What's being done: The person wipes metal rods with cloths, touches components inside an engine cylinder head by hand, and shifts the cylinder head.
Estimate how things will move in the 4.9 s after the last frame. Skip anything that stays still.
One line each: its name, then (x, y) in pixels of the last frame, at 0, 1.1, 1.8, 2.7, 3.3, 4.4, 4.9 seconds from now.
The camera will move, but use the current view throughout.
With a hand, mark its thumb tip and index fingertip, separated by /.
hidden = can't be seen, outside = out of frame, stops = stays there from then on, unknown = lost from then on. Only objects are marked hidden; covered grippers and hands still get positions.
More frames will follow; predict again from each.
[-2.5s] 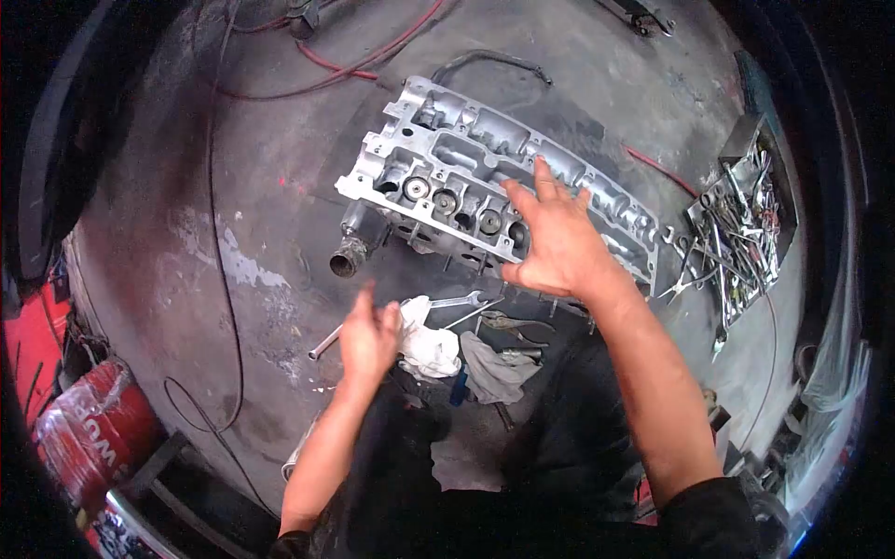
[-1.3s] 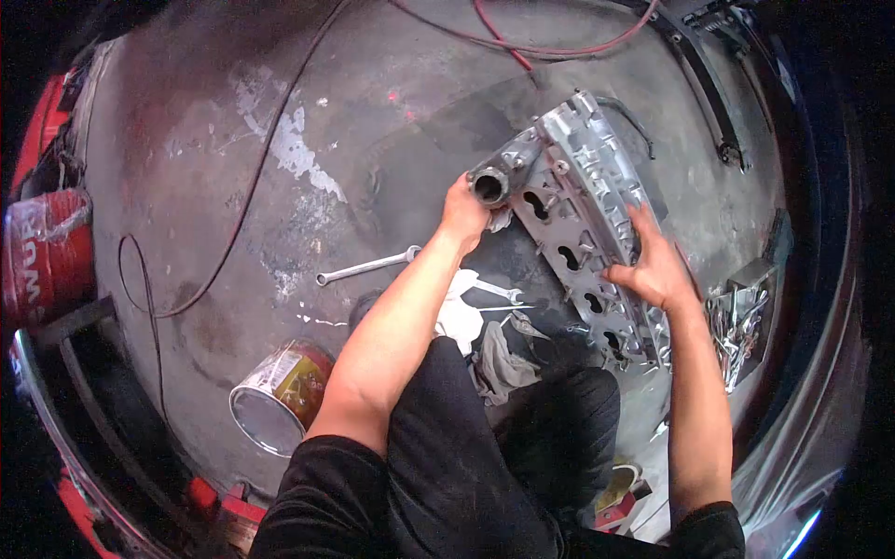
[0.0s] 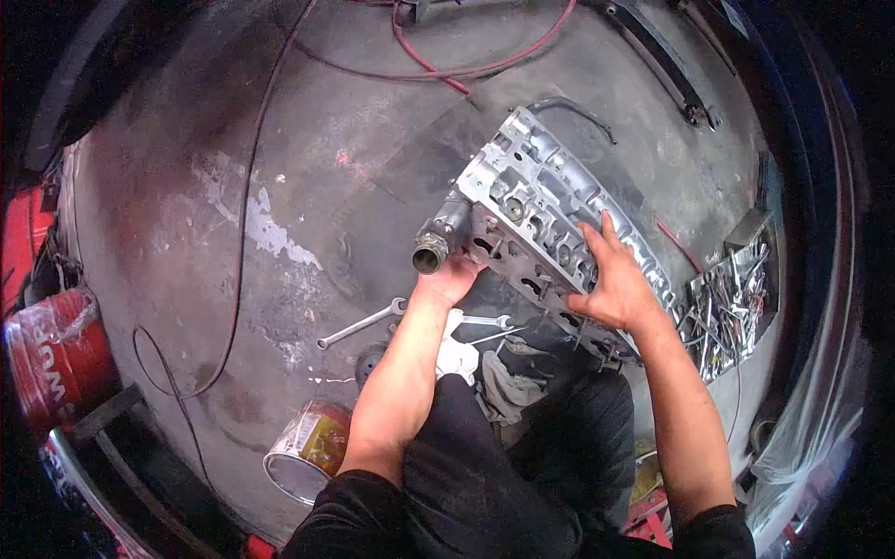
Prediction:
aluminium engine cylinder head: (557, 231) (552, 235) (551, 236) (543, 237) (541, 247) (551, 257) (551, 257)
white cloth: (456, 352) (456, 352) (456, 352) (456, 352) (456, 352) (520, 409) (485, 537)
left hand: (446, 224)/(469, 214) (453, 216)/(470, 203) (437, 215)/(451, 201) (405, 217)/(427, 201) (317, 270)/(301, 246) outside outside
right hand: (574, 302)/(585, 222) (579, 300)/(585, 220) (574, 301)/(583, 221) (538, 320)/(561, 244) (528, 318)/(557, 250) (512, 439)/(534, 438) (488, 549)/(484, 532)

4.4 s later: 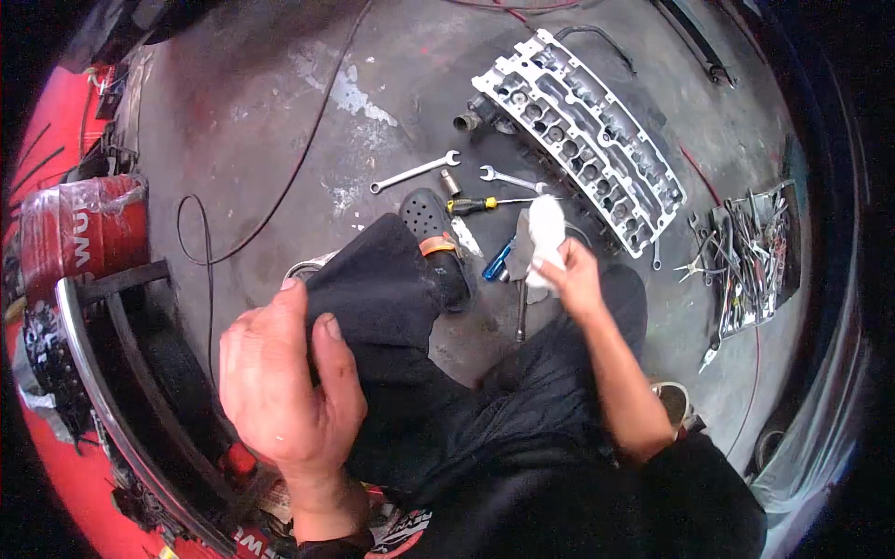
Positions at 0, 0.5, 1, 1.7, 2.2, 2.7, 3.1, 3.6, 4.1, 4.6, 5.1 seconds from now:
white cloth: (545, 238) (502, 335) (538, 279) (396, 334) (433, 378) (474, 284) (510, 311) (467, 391) (455, 398) (447, 274) (451, 258)
grey rag: (522, 252) (522, 252) (522, 252) (548, 240) (550, 233) (539, 245) (536, 237) (568, 218) (548, 227) (522, 223) (563, 175)
long metal socket rod: (522, 307) hidden hidden hidden (506, 294) (516, 290) (518, 288) (523, 285) (501, 279) (486, 167) (490, 172)
left hand: (323, 323)/(296, 286) (493, 387)/(484, 384) (478, 368)/(469, 352) (376, 400)/(343, 355) (401, 408)/(388, 346) (506, 363)/(506, 345) (514, 348)/(499, 328) (453, 411)/(456, 373) (469, 458)/(469, 421) (457, 321)/(456, 279) (458, 309)/(458, 271)
right hand: (536, 261)/(557, 268) (501, 331)/(500, 306) (497, 351)/(515, 342) (520, 264)/(541, 250) (544, 228)/(553, 229) (558, 234)/(544, 234) (546, 234)/(535, 240) (583, 243)/(585, 261) (553, 268)/(562, 265) (515, 222)/(519, 225) (590, 176)/(603, 192)

